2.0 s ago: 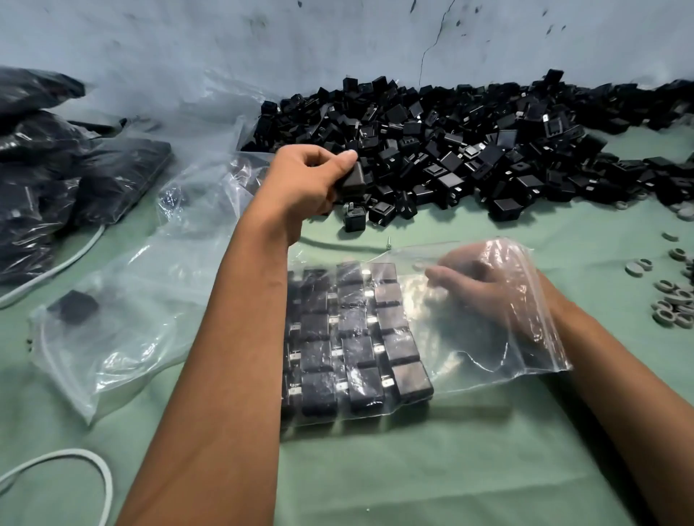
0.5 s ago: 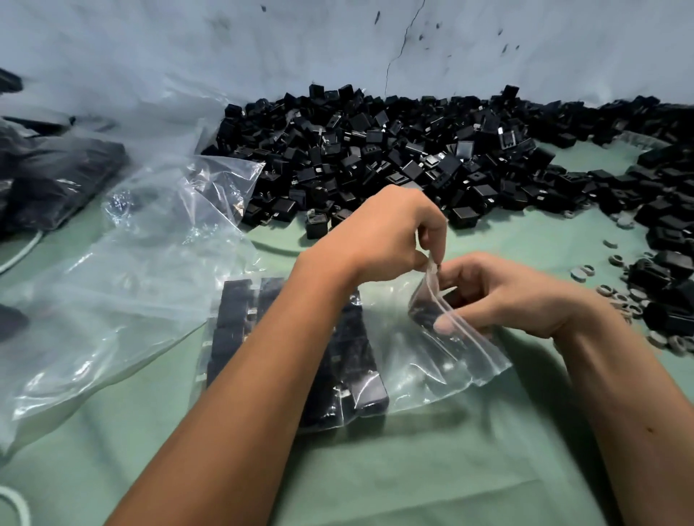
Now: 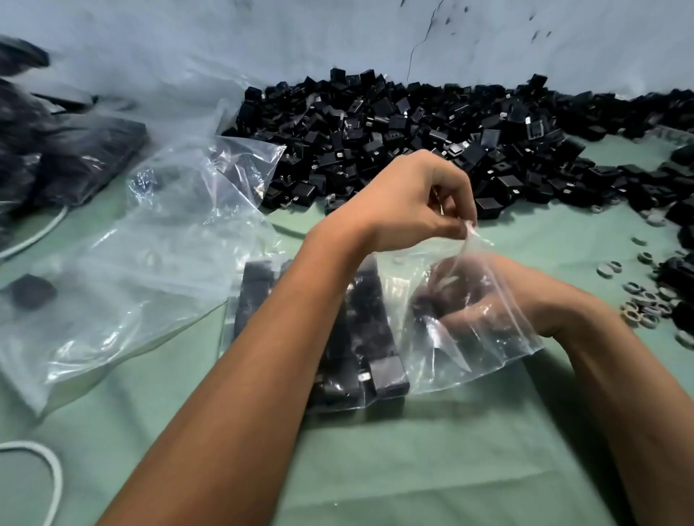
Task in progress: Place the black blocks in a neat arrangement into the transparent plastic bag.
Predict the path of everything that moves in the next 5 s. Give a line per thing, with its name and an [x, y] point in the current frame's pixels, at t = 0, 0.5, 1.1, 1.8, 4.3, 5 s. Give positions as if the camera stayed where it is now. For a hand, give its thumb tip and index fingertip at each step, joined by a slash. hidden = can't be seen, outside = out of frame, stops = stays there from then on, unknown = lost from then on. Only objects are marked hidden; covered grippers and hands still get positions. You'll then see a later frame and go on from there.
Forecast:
clear zip bag with rows of black blocks: [374, 325] [374, 331] [386, 330] [373, 329] [346, 323] [345, 325]
black charger block: [434, 307] [435, 364] [425, 368] [376, 368] stops
left hand: [457, 235]/[464, 229] [460, 237]/[460, 229] [397, 219]/[396, 217] [233, 258]/[251, 260] [290, 239]/[296, 238] [302, 257]/[309, 255]
right hand: [434, 328]/[425, 304] [432, 358]/[420, 343] [418, 326]/[412, 333] [397, 330]/[395, 347] [378, 303]/[349, 286] unknown

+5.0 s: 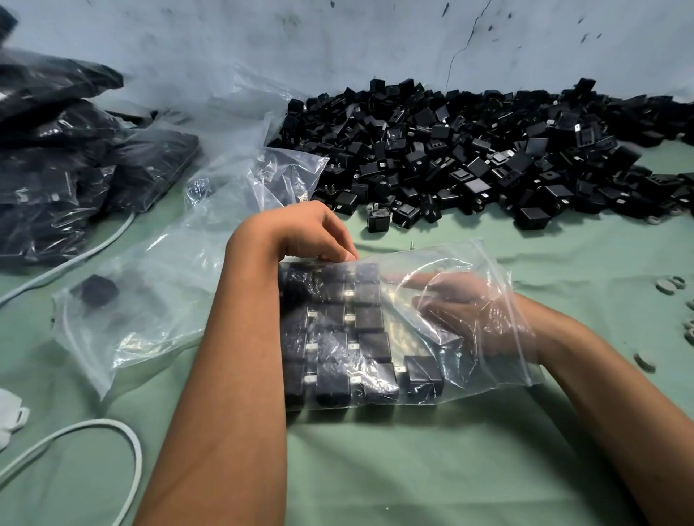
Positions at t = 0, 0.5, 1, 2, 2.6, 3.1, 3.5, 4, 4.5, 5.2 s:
black charger block: hidden hidden hidden hidden hidden hidden [431, 209] [467, 215] [497, 247] [501, 265]
left hand: [348, 263]/[355, 262] [389, 233]/[401, 217] [397, 225]/[404, 218] [459, 260]/[490, 257] [467, 250]/[476, 245] [440, 240]/[434, 227] [403, 235]/[410, 230] [338, 192]/[346, 189] [448, 247]/[485, 236] [462, 264]/[486, 261]

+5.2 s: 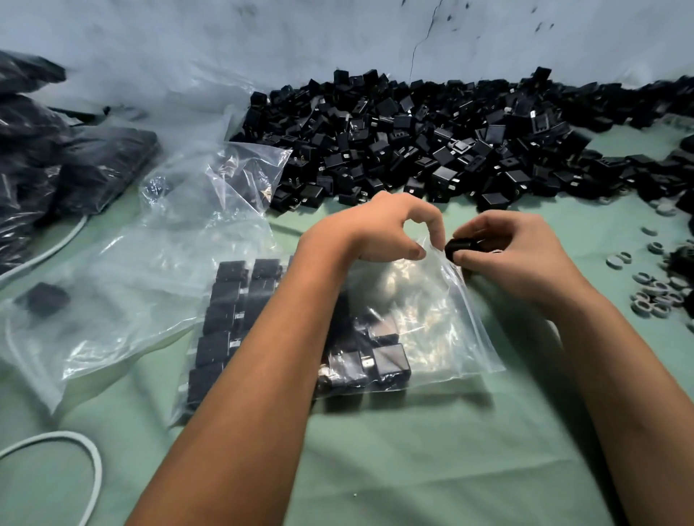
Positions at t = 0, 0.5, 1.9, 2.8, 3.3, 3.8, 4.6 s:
black charger block: [462, 249] [472, 260] [448, 262] [379, 297] [373, 301] stops
left hand: [425, 251]/[447, 246] [423, 245]/[426, 240] [408, 253]/[419, 245] [425, 241]/[442, 233] [425, 241]/[440, 234] [423, 245]/[436, 236] [416, 244]/[433, 237]
right hand: [454, 259]/[455, 242] [473, 279]/[465, 253] [458, 259]/[439, 254] [397, 287]/[391, 279] [396, 282]/[387, 278] [409, 267]/[416, 284] [449, 203]/[450, 186]

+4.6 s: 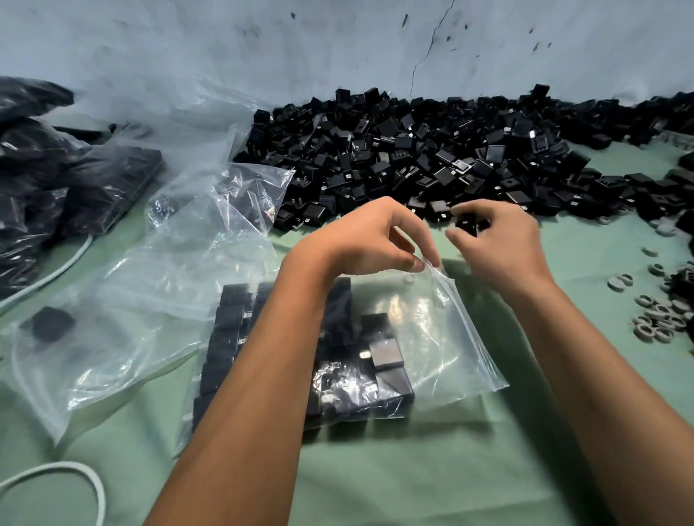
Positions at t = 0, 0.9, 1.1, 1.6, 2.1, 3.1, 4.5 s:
black charger block: [467, 224] [436, 296] [429, 291] [396, 301] [370, 309] [369, 303] [369, 303]
left hand: [418, 269]/[435, 264] [414, 258]/[422, 253] [416, 259]/[425, 256] [423, 261]/[433, 257] [427, 257]/[439, 254] [403, 270]/[414, 266] [424, 253]/[433, 248]
right hand: [450, 225]/[451, 209] [438, 276]/[427, 309] [404, 295]/[415, 299] [400, 303]/[400, 294] [382, 299]/[377, 296] [425, 243]/[416, 196] [394, 298]/[397, 287]

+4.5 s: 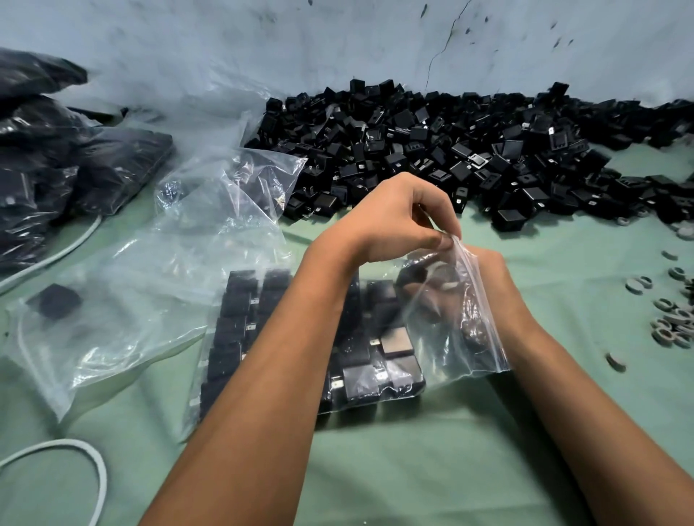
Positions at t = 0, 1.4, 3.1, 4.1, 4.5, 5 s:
clear zip bag with rows of black blocks: [352, 336] [351, 332] [351, 335] [349, 330] [353, 328] [361, 326]
crumpled clear bag with one black block: [141, 297] [141, 297] [141, 297] [141, 297] [141, 297] [107, 259]
black charger block: [413, 272] [385, 268] [375, 275] [379, 270] stops
left hand: [439, 245]/[449, 240] [392, 239]/[397, 235] [345, 268]/[343, 266] [302, 293]/[288, 254] [263, 265]/[269, 250] [178, 264]/[170, 240]
right hand: [405, 290]/[409, 278] [394, 287]/[388, 277] [405, 271]/[385, 249] [402, 279]/[391, 277] [409, 272]/[404, 271] [423, 273]/[420, 270]

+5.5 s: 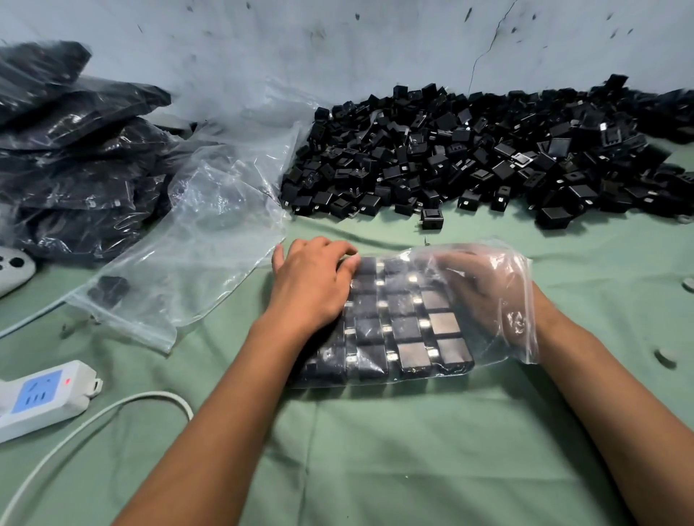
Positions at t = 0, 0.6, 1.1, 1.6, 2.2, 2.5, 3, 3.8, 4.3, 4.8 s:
black charger block: [432, 218] [432, 218] [432, 218] [432, 218] [432, 218] [432, 218] [432, 218] [500, 198] [504, 315] [499, 349]
left hand: [355, 251]/[356, 249] [406, 260]/[400, 258] [399, 256]/[388, 261] [422, 257]/[410, 234] [425, 266]/[407, 236] [433, 262]/[407, 227] [480, 278]/[443, 238] [469, 278]/[446, 239] stops
right hand: [439, 271]/[423, 260] [436, 263]/[425, 255] [440, 270]/[423, 258] [449, 288]/[453, 287] [472, 346]/[485, 317] [475, 339]/[490, 314] [488, 299]/[488, 292] [477, 199]/[490, 191] [491, 316]/[484, 310] [484, 331]/[493, 336]

